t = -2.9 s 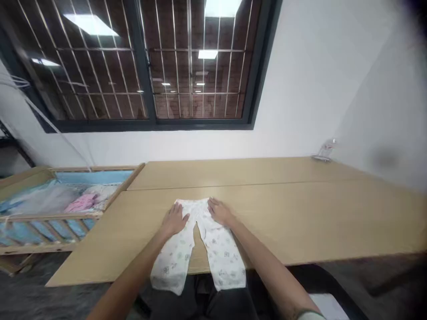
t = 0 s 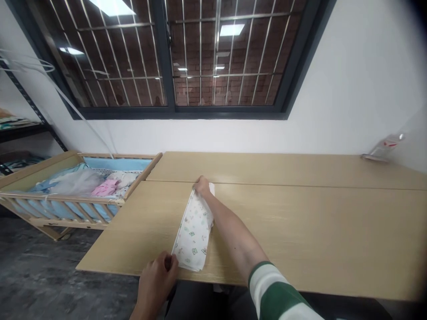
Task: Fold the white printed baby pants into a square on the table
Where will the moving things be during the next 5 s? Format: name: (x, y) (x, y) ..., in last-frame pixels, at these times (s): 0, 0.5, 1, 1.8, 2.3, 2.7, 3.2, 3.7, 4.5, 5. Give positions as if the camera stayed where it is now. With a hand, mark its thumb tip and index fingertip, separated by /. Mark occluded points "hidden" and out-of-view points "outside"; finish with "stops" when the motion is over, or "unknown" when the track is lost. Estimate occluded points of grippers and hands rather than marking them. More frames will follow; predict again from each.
white printed baby pants: (195, 228) (194, 228) (199, 225) (199, 225) (199, 225) (199, 225) (205, 235) (218, 238) (210, 215) (210, 213)
left hand: (173, 256)/(173, 268) (172, 259)/(171, 270) (193, 277)/(190, 256) (192, 284)/(195, 262) (191, 283)/(195, 262) (184, 276)/(187, 260) (171, 285)/(192, 277) (199, 278)/(206, 271) (200, 191)/(201, 194) (217, 239)/(209, 223)
right hand: (196, 187)/(197, 183) (193, 184)/(193, 182) (170, 241)/(160, 228) (189, 210)/(185, 201) (196, 191)/(194, 182) (191, 229)/(187, 225) (212, 286)/(201, 276) (228, 271)/(219, 271) (213, 194)/(211, 193) (207, 203)/(204, 192)

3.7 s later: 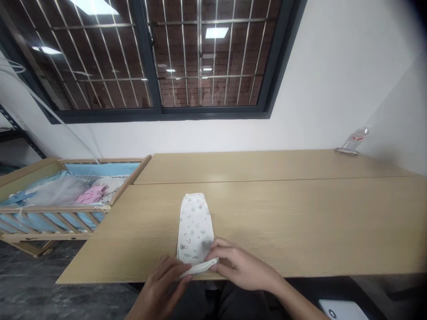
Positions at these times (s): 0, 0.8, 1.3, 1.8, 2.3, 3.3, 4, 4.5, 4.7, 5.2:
white printed baby pants: (195, 232) (197, 212) (193, 210) (193, 210) (193, 210) (197, 210) (198, 209) (198, 206) (197, 207) (196, 203)
left hand: (185, 275)/(192, 267) (188, 190)/(189, 194) (205, 236)/(197, 221) (206, 243)/(202, 231) (204, 242)/(201, 225) (182, 226)/(185, 227) (187, 202)/(186, 207) (187, 201)/(184, 202) (189, 198)/(177, 185) (199, 209)/(192, 196)
right hand: (213, 265)/(204, 266) (201, 192)/(200, 192) (195, 202)/(191, 191) (183, 229)/(175, 219) (185, 199)/(182, 189) (204, 227)/(202, 221) (204, 197)/(203, 199) (205, 195)/(206, 195) (203, 194)/(203, 186) (195, 208)/(195, 195)

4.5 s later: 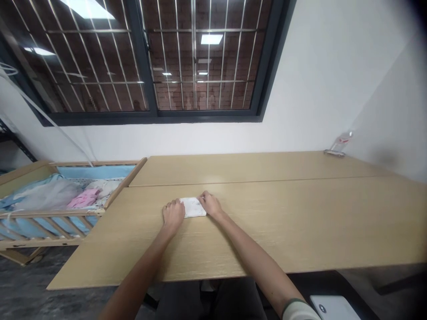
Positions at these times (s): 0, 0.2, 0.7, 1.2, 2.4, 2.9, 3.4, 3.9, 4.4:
left hand: (182, 202)/(180, 204) (184, 200)/(172, 187) (194, 210)/(187, 198) (191, 211)/(180, 195) (191, 214)/(190, 206) (202, 221)/(197, 211) (211, 231)/(203, 219) (211, 231)/(203, 216) (196, 218)/(188, 214)
right hand: (200, 196)/(201, 197) (198, 195)/(198, 187) (190, 209)/(190, 197) (196, 207)/(199, 194) (200, 197)/(208, 191) (200, 197)/(196, 190) (194, 221)/(185, 214) (195, 205)/(189, 197) unknown

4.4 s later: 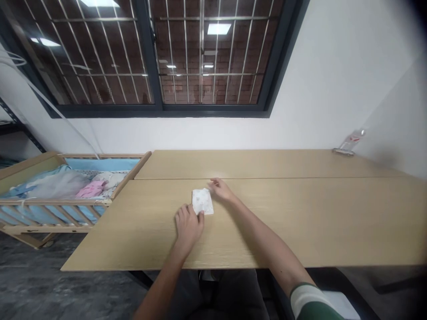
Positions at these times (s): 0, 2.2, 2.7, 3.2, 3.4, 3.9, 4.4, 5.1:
white printed baby pants: (202, 202) (132, 302) (88, 312) (156, 262) (188, 234) (210, 226) (210, 226) (207, 212)

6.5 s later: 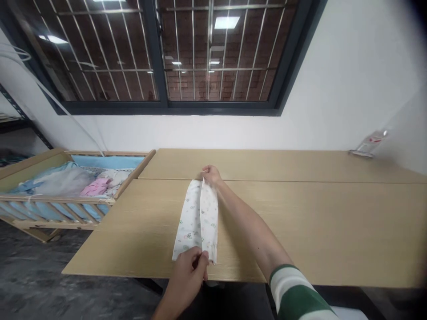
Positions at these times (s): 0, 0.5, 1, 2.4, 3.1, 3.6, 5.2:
white printed baby pants: (198, 220) (194, 223) (193, 224) (191, 223) (191, 223) (192, 221) (201, 206)
left hand: (207, 248)/(205, 268) (178, 252)/(175, 267) (172, 256)/(173, 268) (193, 278)/(197, 254) (193, 278)/(196, 254) (176, 269)/(183, 255) (191, 187)/(192, 188)
right hand: (201, 174)/(203, 170) (191, 180)/(192, 176) (191, 181)/(190, 178) (185, 220)/(179, 206) (192, 189)/(190, 179) (196, 264)/(191, 254) (206, 187)/(203, 188)

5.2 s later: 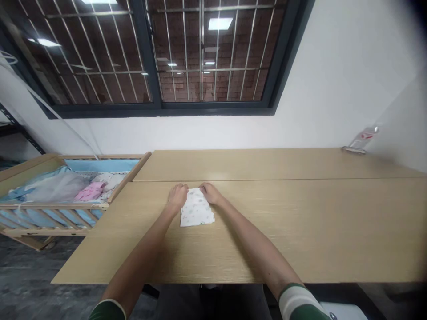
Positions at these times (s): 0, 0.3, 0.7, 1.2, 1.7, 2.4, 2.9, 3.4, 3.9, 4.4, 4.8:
white printed baby pants: (197, 207) (199, 206) (194, 208) (194, 208) (194, 208) (194, 207) (197, 208) (199, 204) (201, 200) (201, 196) (198, 198)
left hand: (186, 188)/(187, 190) (197, 204)/(192, 204) (202, 237)/(195, 224) (203, 238)/(197, 225) (202, 238)/(196, 224) (179, 224)/(183, 224) (184, 220)/(188, 216) (189, 199)/(188, 201) (192, 193)/(189, 193) (206, 201)/(202, 189) (201, 201)/(194, 191)
right hand: (202, 188)/(199, 189) (201, 188)/(198, 190) (188, 204)/(182, 194) (185, 216)/(178, 206) (191, 195)/(187, 186) (203, 228)/(200, 216) (210, 213)/(208, 215) (209, 196)/(208, 200) (212, 191)/(210, 193) (197, 206)/(196, 190) (200, 202)/(201, 191)

